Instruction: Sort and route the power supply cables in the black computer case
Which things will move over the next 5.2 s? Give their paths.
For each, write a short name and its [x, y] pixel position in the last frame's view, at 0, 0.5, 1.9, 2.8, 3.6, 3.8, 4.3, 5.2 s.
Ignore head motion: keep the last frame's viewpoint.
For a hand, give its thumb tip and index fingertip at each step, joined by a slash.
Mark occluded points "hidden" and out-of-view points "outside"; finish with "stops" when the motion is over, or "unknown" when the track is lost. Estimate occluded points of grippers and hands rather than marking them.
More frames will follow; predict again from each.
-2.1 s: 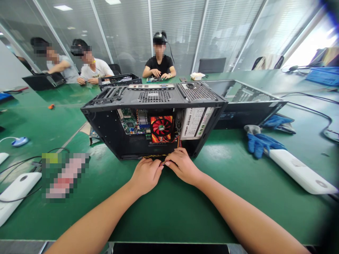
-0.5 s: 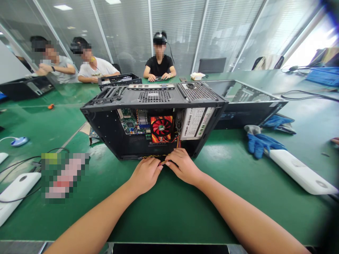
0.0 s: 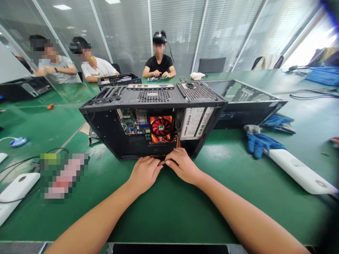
left hand: [161, 165]/[159, 167] [161, 166]/[159, 170] [161, 166]/[162, 173] [163, 170]/[160, 174] [163, 170]/[156, 177] [162, 169]/[157, 175] [162, 168]/[164, 175] [161, 169]/[156, 177]

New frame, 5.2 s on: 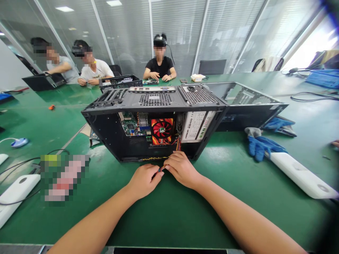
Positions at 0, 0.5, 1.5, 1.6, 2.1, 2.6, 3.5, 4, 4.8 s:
left hand: [162, 172]/[157, 179] [163, 173]/[157, 178] [162, 172]/[157, 179] [162, 172]/[157, 178] [162, 172]/[156, 179] [162, 172]/[157, 179] [161, 169]/[156, 178] [162, 167]/[156, 172] [161, 167]/[156, 169]

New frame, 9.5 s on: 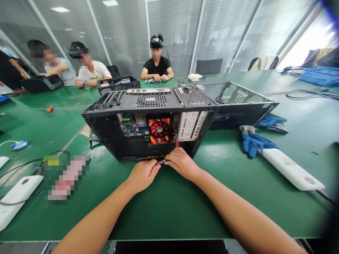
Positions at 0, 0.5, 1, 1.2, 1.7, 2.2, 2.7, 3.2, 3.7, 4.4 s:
left hand: [159, 165]/[156, 172] [159, 165]/[155, 168] [160, 166]/[158, 170] [159, 166]/[157, 168] [160, 166]/[160, 173] [163, 168]/[162, 174] [165, 169]/[161, 175] [160, 165]/[164, 171] [160, 168]/[159, 175] [161, 167]/[158, 175]

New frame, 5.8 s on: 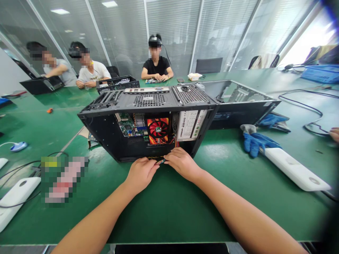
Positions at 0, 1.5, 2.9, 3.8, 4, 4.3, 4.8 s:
left hand: [158, 166]/[155, 169] [159, 164]/[163, 167] [160, 166]/[159, 168] [160, 165]/[157, 169] [159, 166]/[158, 170] [160, 165]/[157, 168] [159, 165]/[157, 171]

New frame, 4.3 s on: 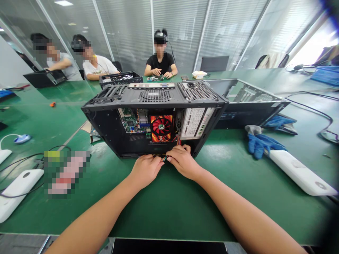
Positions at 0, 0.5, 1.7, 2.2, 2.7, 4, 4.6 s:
left hand: [162, 163]/[158, 165] [161, 162]/[158, 168] [162, 159]/[166, 167] [166, 162]/[165, 170] [162, 163]/[159, 167] [163, 164]/[159, 167] [163, 165]/[164, 163]

